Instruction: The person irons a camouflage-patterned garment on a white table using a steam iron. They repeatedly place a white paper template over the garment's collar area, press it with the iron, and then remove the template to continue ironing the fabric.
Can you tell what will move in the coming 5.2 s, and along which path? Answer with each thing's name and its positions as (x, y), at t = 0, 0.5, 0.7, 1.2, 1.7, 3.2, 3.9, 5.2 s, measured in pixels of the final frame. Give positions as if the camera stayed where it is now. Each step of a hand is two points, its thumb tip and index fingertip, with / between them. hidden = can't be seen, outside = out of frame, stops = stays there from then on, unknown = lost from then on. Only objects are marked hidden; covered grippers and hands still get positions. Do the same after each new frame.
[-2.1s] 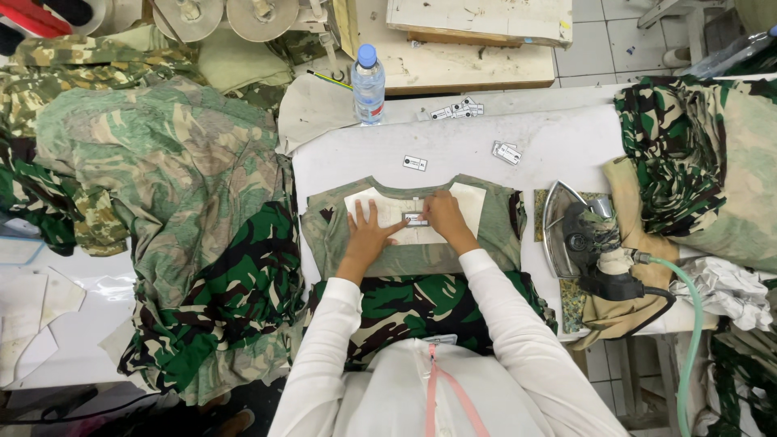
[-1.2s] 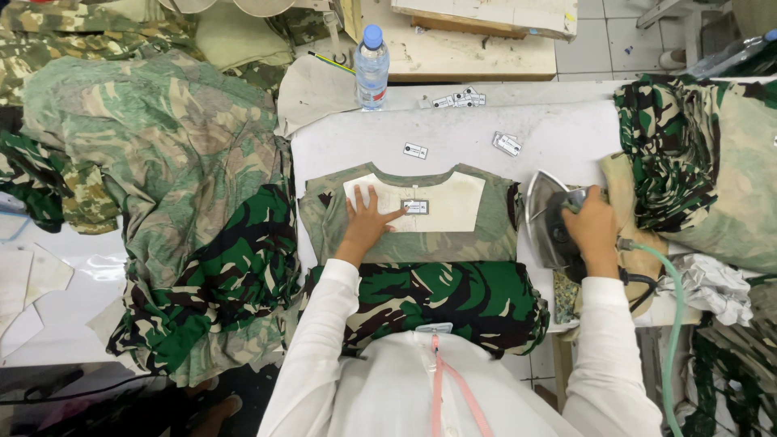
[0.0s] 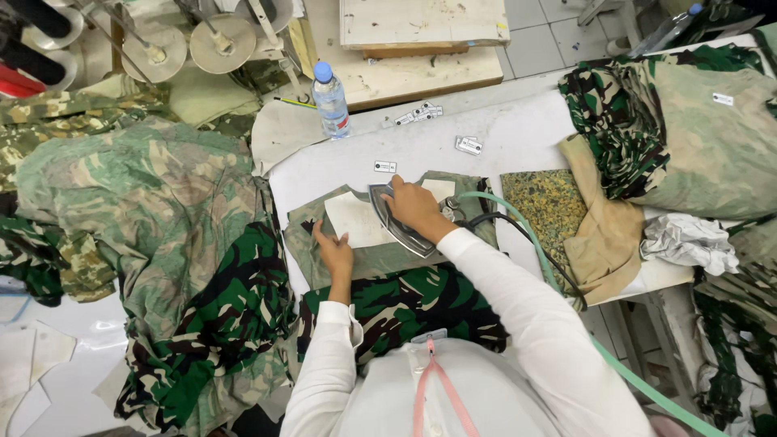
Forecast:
steam iron with green hose: (406, 218) (557, 217) stops
white paper collar template: (379, 216) (231, 289) (232, 288) (232, 288) (232, 288) (232, 288) (232, 288) (221, 264)
camouflage shirt panel: (401, 303) (401, 303) (401, 303) (411, 307) (412, 304) (410, 253) (392, 223) (395, 227)
left hand: (343, 234)/(319, 220) (227, 337)/(185, 345) (288, 326)/(285, 317) (385, 342)/(388, 332) (372, 342)/(374, 337) (326, 264)/(328, 263) (326, 195)/(326, 175) (213, 293)/(206, 293)
right hand: (386, 193)/(398, 186) (544, 188)/(568, 172) (475, 290)/(481, 272) (474, 299)/(478, 300) (453, 338)/(455, 333) (500, 221)/(489, 218) (440, 183)/(433, 178) (433, 184)/(431, 178)

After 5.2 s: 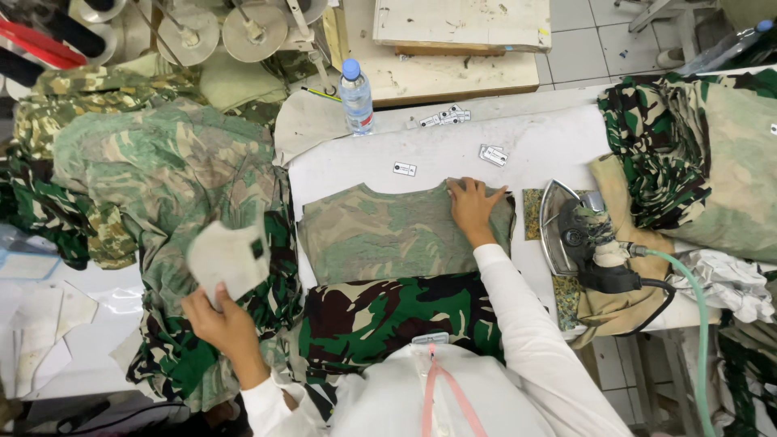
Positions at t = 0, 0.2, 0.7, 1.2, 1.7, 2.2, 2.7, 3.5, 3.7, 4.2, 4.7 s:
white paper collar template: (231, 257) (299, 247) (403, 240) (404, 223) (405, 229) stops
camouflage shirt panel: (407, 234) (412, 232) (403, 260) stops
left hand: (219, 287)/(211, 286) (273, 268)/(267, 264) (355, 243)/(339, 238) (378, 222)/(362, 200) (382, 233)/(374, 210) (386, 238)/(375, 212) (389, 242)/(377, 214) (388, 246)/(376, 215) unknown
right hand: (450, 194)/(449, 187) (452, 190)/(453, 188) (475, 200)/(478, 191) (433, 209)/(435, 191) (431, 215)/(436, 196) stops

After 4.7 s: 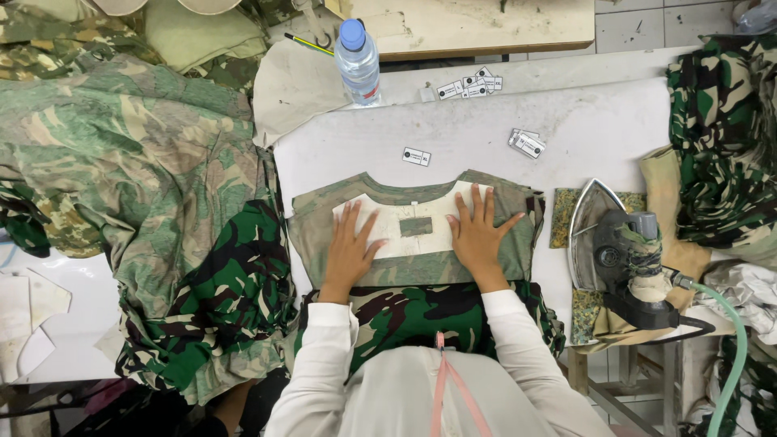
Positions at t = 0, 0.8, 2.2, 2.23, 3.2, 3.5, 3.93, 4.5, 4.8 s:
steam iron with green hose: (616, 252) (616, 252) (616, 252) (616, 252) (616, 252) (616, 252) (616, 252) (538, 231) (446, 235)
white paper collar template: (415, 226) (414, 217) (416, 215) (416, 214) (408, 209) (408, 211) (408, 210) (409, 213) (401, 212)
small white size label: (416, 157) (416, 157) (412, 162) (411, 161) (403, 221) (404, 222) (406, 223) (405, 225) (398, 226)
left hand: (382, 237)/(375, 211) (392, 249)/(380, 213) (383, 244)/(374, 212) (383, 244)/(374, 212) (382, 245)/(374, 211) (382, 247)/(389, 217) (382, 245)/(395, 222) stops
right hand: (448, 217)/(457, 197) (444, 206)/(451, 187) (422, 164)/(422, 160) (422, 165)/(422, 161) (410, 216)/(407, 207) (410, 215)/(416, 206) (530, 211)/(574, 184) (546, 223)/(564, 193) (436, 238)/(438, 208)

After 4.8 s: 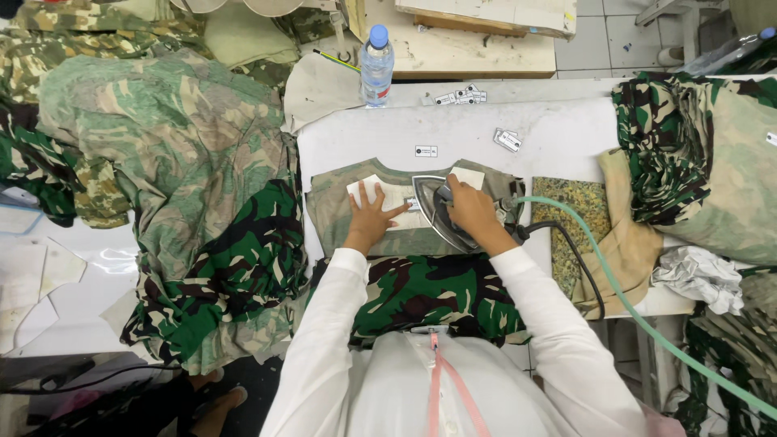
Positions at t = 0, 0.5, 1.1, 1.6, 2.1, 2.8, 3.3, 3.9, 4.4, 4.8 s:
steam iron with green hose: (454, 211) (431, 206) (518, 219) (596, 225) stops
white paper collar template: (410, 204) (398, 204) (371, 202) (257, 235) stops
camouflage shirt panel: (422, 290) (422, 290) (422, 290) (422, 290) (426, 292) (432, 294) (435, 295) (421, 210) (425, 205) (421, 203)
left hand: (397, 225)/(408, 204) (367, 209)/(352, 201) (321, 233)/(290, 217) (365, 314)/(371, 306) (389, 324)/(393, 321) (428, 314)/(422, 313) (418, 310)/(411, 303) (356, 179)/(354, 174) (370, 188)/(360, 170) (457, 251)/(467, 233)
right hand: (447, 208)/(449, 184) (418, 181)/(431, 170) (512, 190)/(534, 178) (490, 322)/(496, 309) (499, 315)/(507, 321) (504, 307)/(506, 317) (475, 306)/(470, 295) (488, 188)/(483, 171) (481, 205)/(499, 195) (522, 183)/(528, 182)

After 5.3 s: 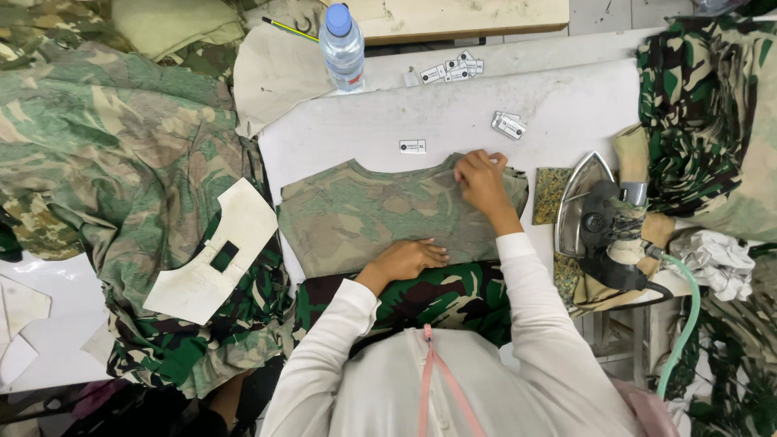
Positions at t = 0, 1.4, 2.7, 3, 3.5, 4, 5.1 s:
white paper collar template: (221, 255) (216, 250) (227, 267) (390, 195) (389, 207) (397, 204) (402, 207)
camouflage shirt panel: (401, 217) (394, 216) (399, 243) stops
left hand: (434, 263)/(448, 266) (182, 306)/(134, 329) (212, 317)/(199, 325) (318, 210)/(305, 206) (365, 216)/(353, 189) (373, 216)/(362, 188) (385, 229)/(366, 195)
right hand: (464, 176)/(461, 176) (457, 163)/(454, 160) (459, 176)/(479, 154) (471, 178)/(494, 153) (430, 197)/(432, 173) (437, 187)/(440, 166) (431, 194)/(440, 171)

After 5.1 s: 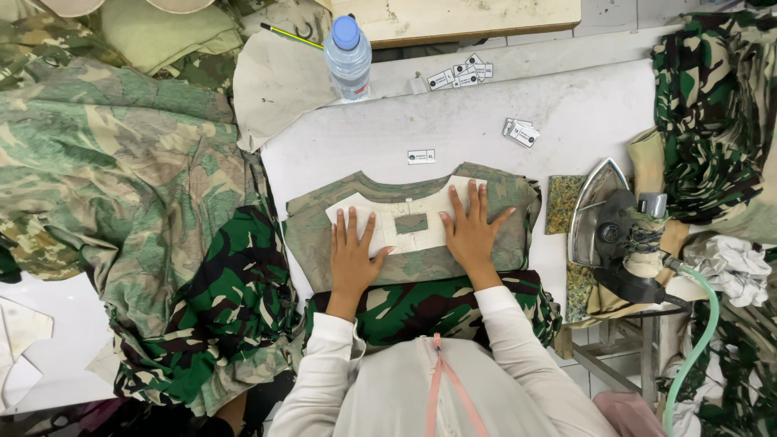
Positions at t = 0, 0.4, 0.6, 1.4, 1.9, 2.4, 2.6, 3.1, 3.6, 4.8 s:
small white size label: (421, 157) (421, 157) (421, 157) (421, 157) (421, 157) (421, 157) (415, 157) (413, 154) (402, 195) (408, 220)
left hand: (394, 249)/(373, 214) (394, 250)/(373, 214) (394, 252)/(375, 212) (391, 252)/(374, 212) (391, 253)/(376, 212) (388, 251)/(374, 211) (388, 251)/(375, 211) (384, 247)/(370, 208) (382, 250)/(378, 210) (385, 242)/(394, 217)
right hand: (441, 212)/(450, 187) (440, 214)/(449, 189) (441, 216)/(450, 190) (441, 220)/(450, 191) (444, 216)/(451, 191) (442, 177)/(447, 164) (421, 160)/(426, 153) (423, 161)/(426, 154) (417, 192)/(412, 188) (616, 221)/(668, 198)

